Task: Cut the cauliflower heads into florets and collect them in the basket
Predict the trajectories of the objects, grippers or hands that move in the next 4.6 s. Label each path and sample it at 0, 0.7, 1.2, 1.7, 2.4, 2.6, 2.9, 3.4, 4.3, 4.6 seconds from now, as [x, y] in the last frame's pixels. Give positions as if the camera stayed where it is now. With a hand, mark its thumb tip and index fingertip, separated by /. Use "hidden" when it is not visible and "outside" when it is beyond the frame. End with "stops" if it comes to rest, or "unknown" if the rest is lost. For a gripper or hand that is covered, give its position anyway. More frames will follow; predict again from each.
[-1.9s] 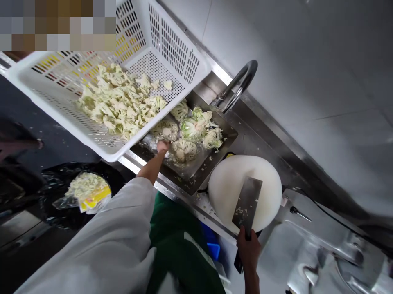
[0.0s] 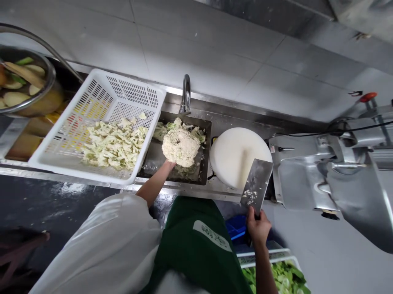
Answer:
steel cleaver: [256, 188] [263, 175] [261, 172] [260, 176] [271, 175] [270, 174] [267, 173] [263, 171] [251, 177] [252, 176]
large cauliflower head: [181, 146] hidden hidden hidden [250, 160] [254, 162] [256, 162] [247, 161] [244, 164] [245, 164]
right hand: [250, 206]/[250, 212] [262, 191]/[261, 197] [261, 189]/[262, 194] [260, 192]/[259, 197] [271, 192]/[268, 194] [272, 191]/[268, 193] [270, 189]/[266, 190] [266, 188]/[260, 186] [262, 204]/[258, 192] [264, 201]/[258, 192]

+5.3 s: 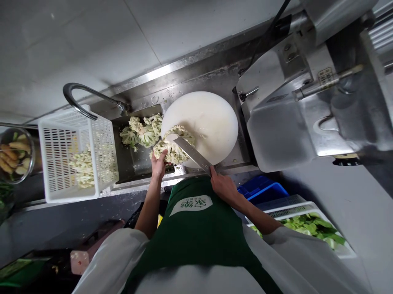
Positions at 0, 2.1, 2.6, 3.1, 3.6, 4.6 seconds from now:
steel cleaver: [193, 155] [192, 119] [181, 113] [185, 112] [180, 114] [192, 120]
left hand: [167, 150]/[162, 147] [180, 140]/[174, 137] [183, 139]/[178, 136] [188, 140]/[178, 134] [185, 144]/[177, 137] [184, 136]/[174, 134]
right hand: [213, 178]/[211, 166] [195, 138]/[197, 141] [191, 138]/[195, 142] [192, 134]/[194, 137] [189, 134]/[191, 136] [192, 141]/[193, 143]

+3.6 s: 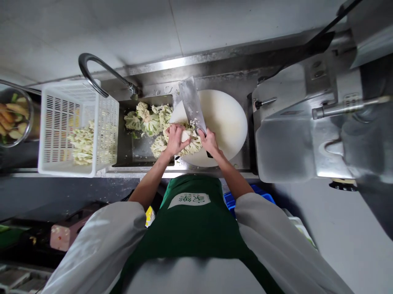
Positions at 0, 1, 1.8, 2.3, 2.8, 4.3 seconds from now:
steel cleaver: [193, 108] [204, 116] [212, 120] [207, 115] [213, 123] hidden
left hand: [193, 139]/[185, 131] [194, 131]/[183, 126] [192, 134]/[180, 131] [190, 134]/[179, 132] [191, 134]/[181, 132] [198, 139]/[185, 130]
right hand: [199, 130]/[200, 133] [200, 138]/[199, 140] [204, 144]/[204, 145] [203, 136]/[202, 138] [203, 143]/[202, 144] unknown

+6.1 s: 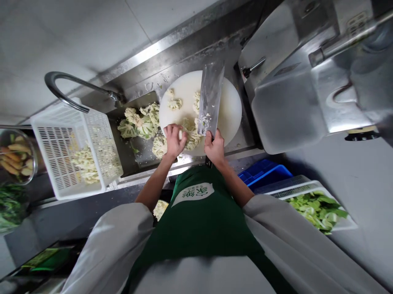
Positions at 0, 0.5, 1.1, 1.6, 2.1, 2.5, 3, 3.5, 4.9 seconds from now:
steel cleaver: [210, 102] [198, 121] [191, 114] [193, 116] [183, 112] [173, 108] [166, 106] [175, 102] [204, 110]
large cauliflower head: [185, 136] [183, 138] [181, 136] [177, 141] [177, 135] [171, 137] [170, 136] [170, 140] [171, 148]
left hand: [185, 133]/[182, 129] [184, 131]/[179, 130] [188, 134]/[177, 130] [177, 138]/[170, 133] [176, 138]/[170, 132] [174, 138]/[170, 132] [172, 139]/[170, 135] [161, 143]/[159, 143] [170, 148]/[171, 145]
right hand: [207, 131]/[206, 132] [198, 145]/[197, 146] [190, 138]/[190, 140] [194, 138]/[195, 140] unknown

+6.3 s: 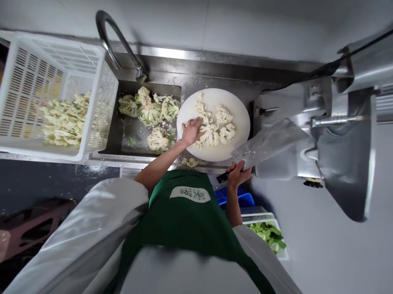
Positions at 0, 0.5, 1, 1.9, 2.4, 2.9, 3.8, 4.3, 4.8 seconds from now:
steel cleaver: [265, 145] [266, 141] [269, 143] [215, 119] [244, 125] [264, 138] [266, 145] [264, 146] [262, 145]
small cauliflower stem piece: hidden [206, 125] [205, 123] [197, 128] hidden hidden hidden hidden hidden
left hand: [204, 134]/[203, 122] [211, 130]/[210, 125] [205, 128]/[208, 125] [201, 129]/[199, 124] unknown
right hand: [244, 161]/[241, 165] [245, 157]/[243, 161] [247, 157]/[245, 161] [211, 134]/[211, 134] [232, 142]/[232, 147] [246, 154]/[246, 159] [250, 158]/[246, 163] [247, 159]/[244, 164] [245, 157]/[243, 163]

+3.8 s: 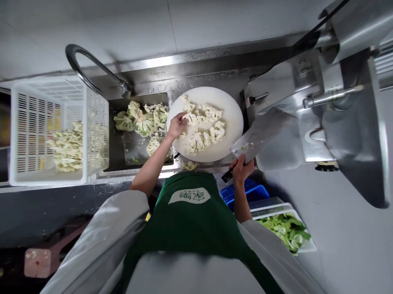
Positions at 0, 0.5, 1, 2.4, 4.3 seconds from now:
steel cleaver: [258, 136] [256, 138] [255, 137] [253, 137] [227, 137]
left hand: [188, 117]/[187, 116] [193, 116]/[188, 109] [188, 120]/[185, 111] [192, 118]/[187, 111] [99, 229]/[103, 232]
right hand: [243, 153]/[242, 158] [241, 154]/[240, 160] [239, 153]/[239, 159] [238, 154]/[237, 159] [221, 153]/[225, 152]

